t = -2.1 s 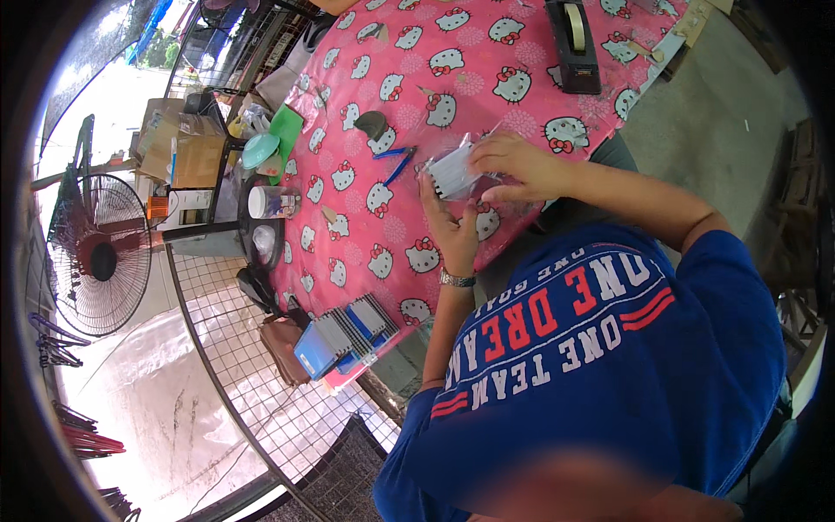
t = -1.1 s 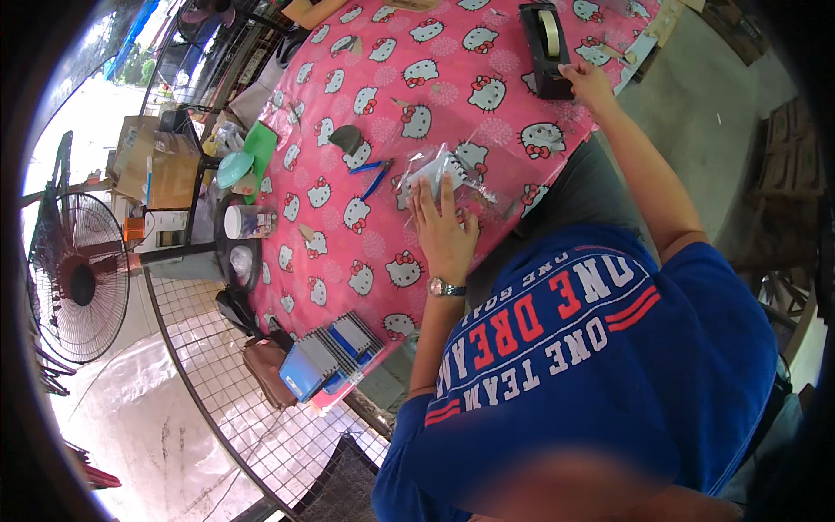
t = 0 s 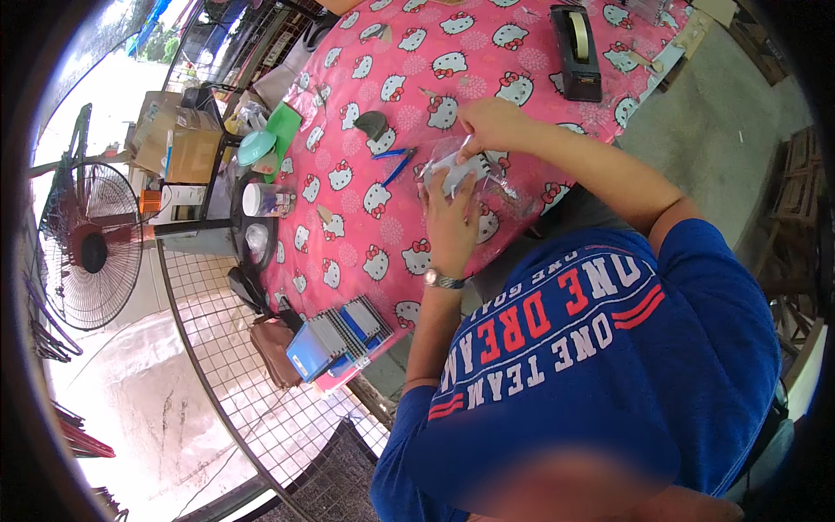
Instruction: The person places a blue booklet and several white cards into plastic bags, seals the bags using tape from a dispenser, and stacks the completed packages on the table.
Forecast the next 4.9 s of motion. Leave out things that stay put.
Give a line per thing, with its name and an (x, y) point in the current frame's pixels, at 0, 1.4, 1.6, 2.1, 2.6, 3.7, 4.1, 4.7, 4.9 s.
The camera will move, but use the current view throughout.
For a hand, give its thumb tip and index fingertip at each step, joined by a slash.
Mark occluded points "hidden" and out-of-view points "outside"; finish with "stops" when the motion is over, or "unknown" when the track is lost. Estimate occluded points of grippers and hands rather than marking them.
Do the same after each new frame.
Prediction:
left hand: (474, 202)/(466, 168) (450, 166)/(443, 160) (453, 165)/(445, 155) (444, 158)/(449, 154) (440, 159)/(434, 149) (453, 192)/(430, 165) (412, 204)/(412, 186) (471, 191)/(462, 176) (502, 194)/(472, 176)
right hand: (466, 153)/(473, 131) (581, 55)/(591, 51) (590, 68)/(592, 73) (562, 108)/(564, 112) (455, 163)/(469, 135) (482, 174)/(462, 142) (491, 142)/(486, 137) (492, 206)/(479, 187) (547, 90)/(548, 77)

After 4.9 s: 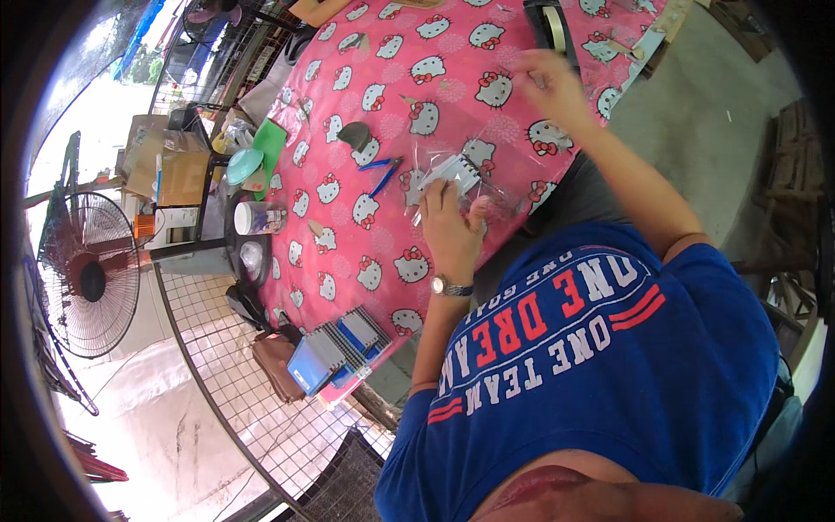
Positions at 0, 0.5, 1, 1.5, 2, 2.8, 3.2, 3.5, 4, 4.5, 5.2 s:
plastic-wrapped bundle of purple spiral notebooks: (449, 176) (445, 179) (448, 184) (444, 182) (452, 187) (445, 185) (452, 181) (451, 181) (451, 182) (456, 178) (502, 49)
left hand: (484, 200)/(454, 184) (508, 200)/(470, 170) (501, 196)/(467, 170) (470, 215)/(431, 182) (428, 184)/(422, 171) (448, 201)/(440, 190) (438, 184)/(423, 186) (440, 190)/(429, 176) (439, 184)/(433, 172) (437, 178)/(428, 161) (415, 222)/(414, 211)
right hand: (522, 91)/(522, 77) (573, 79)/(569, 79) (442, 173)/(454, 157) (477, 207)/(477, 182) (438, 159)/(428, 137) (455, 190)/(432, 149) (520, 62)/(526, 54) (565, 61)/(564, 67) (490, 111)/(494, 115) (458, 161)/(468, 150) (513, 73)/(520, 29)

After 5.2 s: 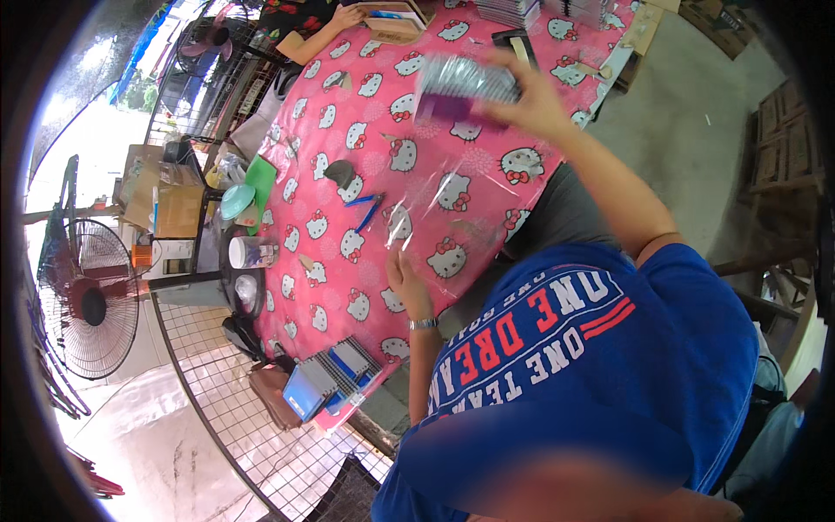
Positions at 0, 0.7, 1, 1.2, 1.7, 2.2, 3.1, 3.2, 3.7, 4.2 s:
plastic-wrapped bundle of purple spiral notebooks: (466, 89) (569, 26) (552, 25) (559, 12) (548, 37) stops
bundle of blue spiral notebooks: (309, 388) (309, 388) (309, 388) (309, 388) (311, 386) (385, 279) (440, 248) (437, 241) (425, 204) (421, 206)
left hand: (397, 255)/(397, 244) (416, 302)/(416, 294) (361, 326)/(349, 319) (299, 409)/(291, 422) (299, 403)/(304, 397) (401, 295)/(355, 280) (460, 260)/(443, 240) (458, 257)/(437, 232) (408, 212)/(398, 201) (459, 272)/(454, 268)
right hand: (480, 108)/(486, 64) (568, 45)/(562, 26) (559, 43)/(551, 26) (560, 20)/(561, 7) (483, 28)/(480, 8) (421, 273)/(383, 226) (462, 250)/(437, 229) (460, 242)/(436, 221) (440, 178)/(446, 184) (488, 235)/(487, 224)

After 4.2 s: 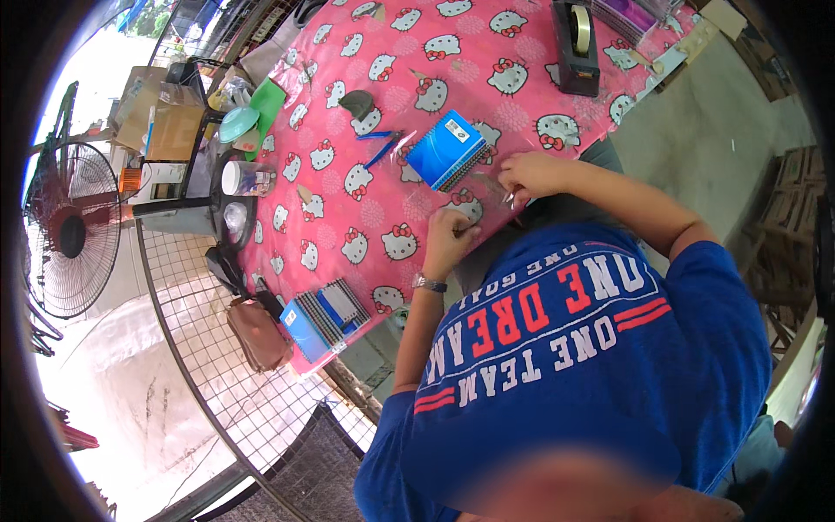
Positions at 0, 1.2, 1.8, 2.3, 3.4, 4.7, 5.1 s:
clear plastic wrapping sheet: (470, 180) (463, 174) (458, 158) (457, 158) (447, 155) (434, 141) (438, 139)
left hand: (471, 227)/(466, 222) (445, 200)/(440, 189) (449, 191)/(441, 176) (488, 188)/(456, 157) (485, 185)/(457, 150) (482, 187)/(455, 153) (451, 170)/(448, 152)
right hand: (509, 194)/(510, 183) (498, 182)/(496, 160) (491, 111)/(485, 107) (457, 98)/(461, 112) (417, 118)/(422, 113) (407, 105)/(393, 100) (420, 121)/(416, 122)

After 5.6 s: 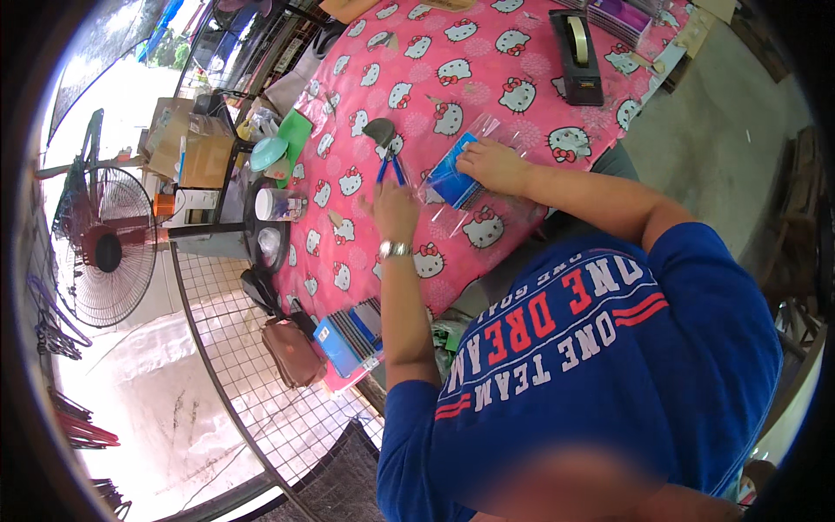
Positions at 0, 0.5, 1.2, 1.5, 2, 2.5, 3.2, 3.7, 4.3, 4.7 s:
left hand: (414, 201)/(410, 189) (464, 175)/(456, 161) (468, 181)/(464, 178) (474, 181)/(457, 164) (482, 189)/(462, 169) (481, 190)/(466, 172) (426, 156)/(436, 172) (391, 190)/(442, 194) (458, 210)/(455, 186) (503, 206)/(467, 185)
right hand: (472, 173)/(464, 168) (490, 196)/(479, 180) (491, 181)/(483, 148) (588, 75)/(589, 82) (562, 117)/(567, 117) (476, 175)/(478, 164) (474, 195)/(474, 205) (493, 150)/(480, 165) (493, 225)/(472, 193) (585, 77)/(593, 67)

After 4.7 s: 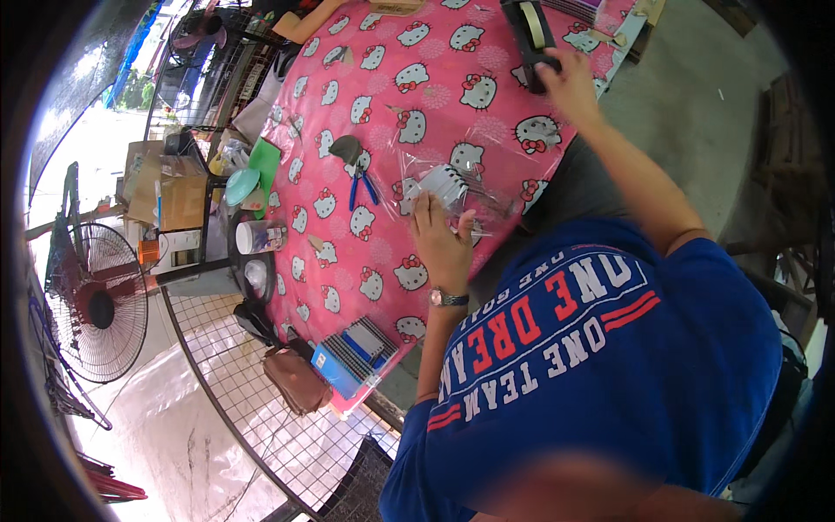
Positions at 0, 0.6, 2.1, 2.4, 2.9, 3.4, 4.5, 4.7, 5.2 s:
left hand: (475, 211)/(437, 194) (492, 207)/(457, 179) (417, 193)/(414, 182) (420, 190)/(417, 179) (436, 206)/(426, 196) (430, 198)/(419, 192) (425, 191)/(422, 178) (421, 192)/(409, 178) (413, 207)/(412, 200)
right hand: (542, 63)/(549, 52) (560, 77)/(559, 77) (417, 173)/(425, 168) (432, 187)/(415, 166) (445, 197)/(420, 168) (534, 69)/(543, 53) (417, 162)/(431, 159) (418, 180)/(428, 160) (421, 186)/(407, 161)

